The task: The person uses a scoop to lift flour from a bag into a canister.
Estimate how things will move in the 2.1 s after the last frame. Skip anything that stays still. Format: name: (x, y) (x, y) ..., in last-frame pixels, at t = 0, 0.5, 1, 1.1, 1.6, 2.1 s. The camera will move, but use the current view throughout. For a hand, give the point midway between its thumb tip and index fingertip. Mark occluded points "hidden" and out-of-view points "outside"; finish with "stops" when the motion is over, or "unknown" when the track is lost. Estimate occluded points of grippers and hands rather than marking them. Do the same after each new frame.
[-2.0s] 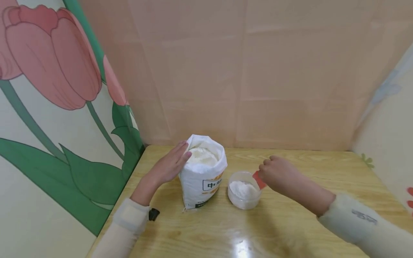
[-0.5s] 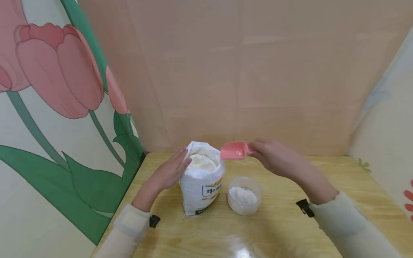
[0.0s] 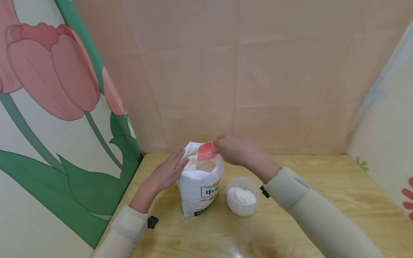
pink plastic scoop: (206, 151) (197, 157) (188, 162) (188, 162) (193, 162) (207, 156)
right hand: (223, 152) (214, 155) (201, 165) (201, 165) (209, 165) (225, 158)

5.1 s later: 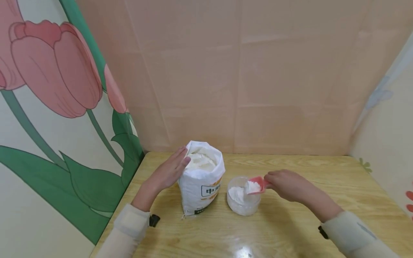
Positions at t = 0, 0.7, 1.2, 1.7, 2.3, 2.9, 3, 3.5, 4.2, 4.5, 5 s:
pink plastic scoop: (256, 185) (251, 183) (252, 183) (253, 181) (250, 168) (224, 155) (223, 155) (215, 159) (203, 163) (198, 161) (197, 156)
right hand: (274, 189) (269, 180) (271, 180) (272, 185) (270, 174) (246, 161) (243, 160) (235, 159) (213, 162) (207, 161) (212, 158)

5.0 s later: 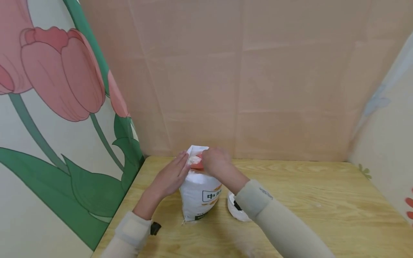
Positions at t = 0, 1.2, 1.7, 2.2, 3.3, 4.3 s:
pink plastic scoop: (197, 161) (206, 151) (216, 152) (238, 162) (255, 182) (257, 192)
right hand: (212, 164) (225, 158) (235, 162) (258, 171) (275, 191) (275, 196)

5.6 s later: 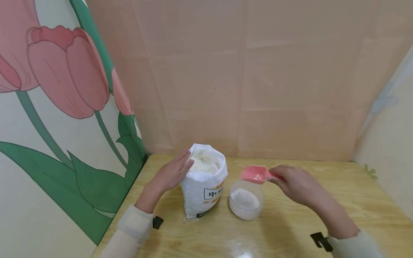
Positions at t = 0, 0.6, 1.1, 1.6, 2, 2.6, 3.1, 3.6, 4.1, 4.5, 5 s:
pink plastic scoop: (256, 174) (241, 163) (233, 160) (221, 157) (215, 161) (211, 164) (197, 163) (193, 163) (197, 162) (202, 161) (216, 155)
right hand: (275, 180) (261, 171) (253, 165) (239, 161) (233, 161) (227, 161) (212, 165) (207, 166) (213, 165) (220, 165) (235, 162)

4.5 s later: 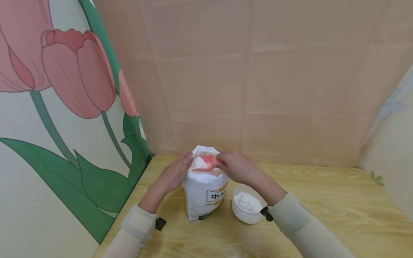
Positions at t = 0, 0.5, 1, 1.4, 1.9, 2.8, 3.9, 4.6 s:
pink plastic scoop: (205, 163) (220, 157) (242, 161) (253, 168) (259, 183) (260, 192) (262, 191) (261, 188)
right hand: (223, 167) (238, 164) (261, 168) (272, 175) (279, 189) (281, 197) (283, 190) (282, 185)

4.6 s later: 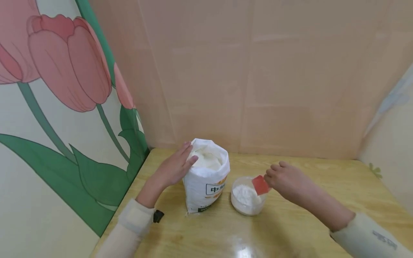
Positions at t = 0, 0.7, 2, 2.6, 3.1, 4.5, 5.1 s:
pink plastic scoop: (261, 185) (255, 164) (211, 159) (201, 159) (196, 161) (211, 154) (216, 153)
right hand: (282, 183) (275, 168) (228, 161) (217, 159) (209, 158) (230, 160) (234, 159)

